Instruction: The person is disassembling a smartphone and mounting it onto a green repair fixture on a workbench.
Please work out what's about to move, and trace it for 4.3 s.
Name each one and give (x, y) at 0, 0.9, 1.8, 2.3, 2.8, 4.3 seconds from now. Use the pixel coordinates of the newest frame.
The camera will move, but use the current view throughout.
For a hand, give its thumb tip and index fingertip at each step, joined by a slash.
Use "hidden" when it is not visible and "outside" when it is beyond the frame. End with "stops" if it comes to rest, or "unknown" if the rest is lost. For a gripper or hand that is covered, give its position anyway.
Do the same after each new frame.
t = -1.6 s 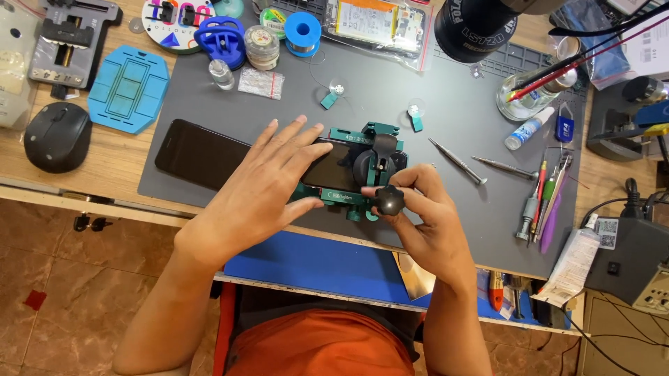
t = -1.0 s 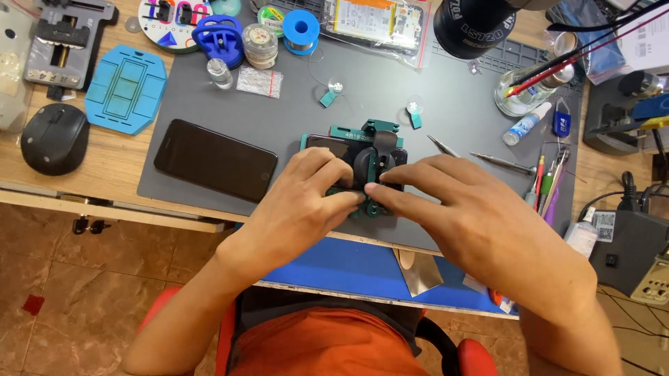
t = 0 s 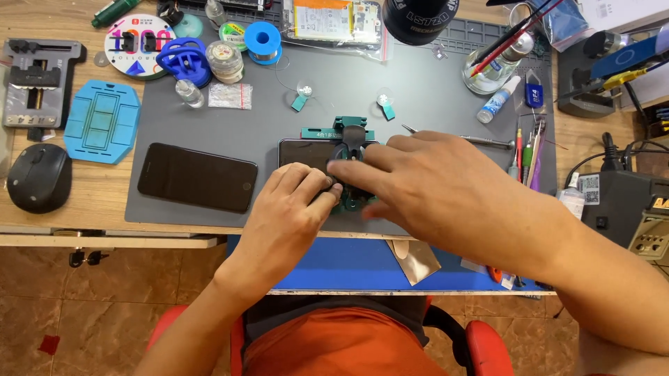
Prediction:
left hand: (330, 194)/(335, 188) (310, 182)/(311, 157) (310, 184)/(311, 157) (309, 183)/(310, 159) (312, 187)/(310, 156) (340, 189)/(341, 146)
right hand: (358, 206)/(367, 185) (354, 215)/(362, 165) (364, 203)/(347, 180) (341, 207)/(394, 184) (359, 209)/(362, 175) (344, 150)/(353, 131)

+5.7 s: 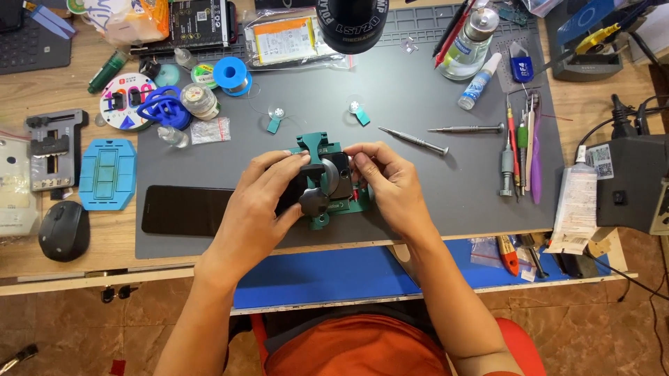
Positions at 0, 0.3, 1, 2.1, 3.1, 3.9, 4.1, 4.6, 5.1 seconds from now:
green repair fixture with suction arm: (328, 182) (322, 183) (318, 185) (312, 151) (313, 152) (312, 151) (314, 149) (311, 136) (310, 130)
left hand: (303, 204)/(308, 158) (306, 200)/(308, 160) (315, 195)/(310, 159) (291, 74)/(299, 88) (293, 81)/(303, 98) (288, 88)/(287, 91) (309, 132)/(304, 130) (352, 199)/(356, 164) (354, 198)/(359, 156)
right hand: (361, 155)/(349, 152) (347, 181)/(335, 167) (330, 190)/(322, 147) (320, 77)/(302, 66) (313, 92)/(315, 91) (309, 98)/(315, 91) (314, 100)/(313, 95) (313, 108)/(319, 101) (312, 108)/(316, 97)

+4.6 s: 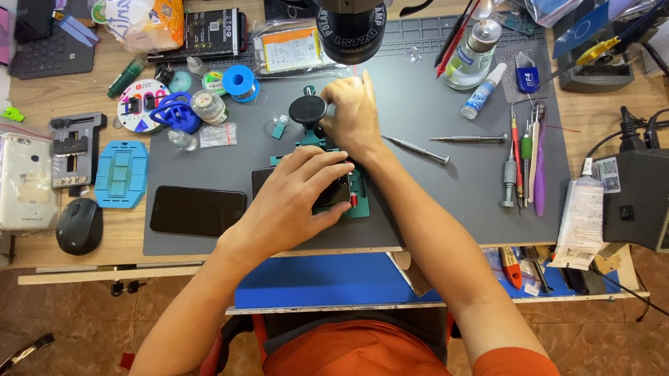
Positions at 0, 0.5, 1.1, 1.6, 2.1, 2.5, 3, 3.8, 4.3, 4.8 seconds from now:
green repair fixture with suction arm: (314, 141) (312, 135) (311, 156) stops
left hand: (346, 204)/(351, 170) (349, 203)/(354, 162) (348, 204)/(347, 159) (242, 176)/(238, 155) (260, 220)/(248, 168) (263, 217)/(251, 174) (267, 213)/(256, 175) (268, 213)/(258, 176) (274, 213)/(265, 174) (276, 211)/(266, 172)
right hand: (316, 114)/(321, 107) (315, 114)/(318, 104) (358, 146)/(352, 138) (343, 214)/(341, 157) (340, 205)/(334, 156) (340, 205)/(333, 157) (339, 204)/(331, 158) (342, 201)/(334, 156) (344, 199)/(336, 157) (345, 198)/(340, 157)

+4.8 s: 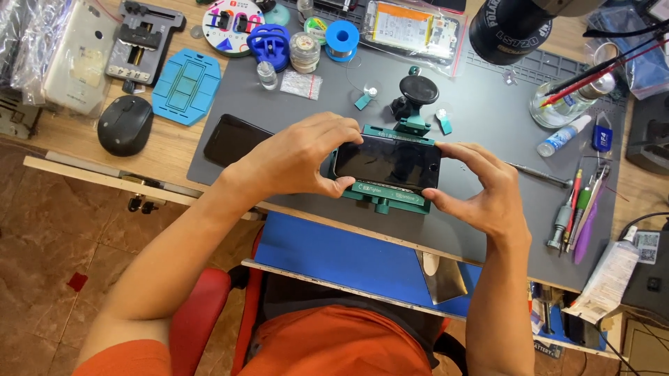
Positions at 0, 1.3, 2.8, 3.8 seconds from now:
left hand: (350, 180)/(363, 139) (349, 176)/(361, 143) (349, 181)/(361, 144) (354, 178)/(370, 117)
right hand: (426, 191)/(438, 149) (423, 191)/(433, 146) (421, 198)/(437, 146) (425, 179)/(445, 96)

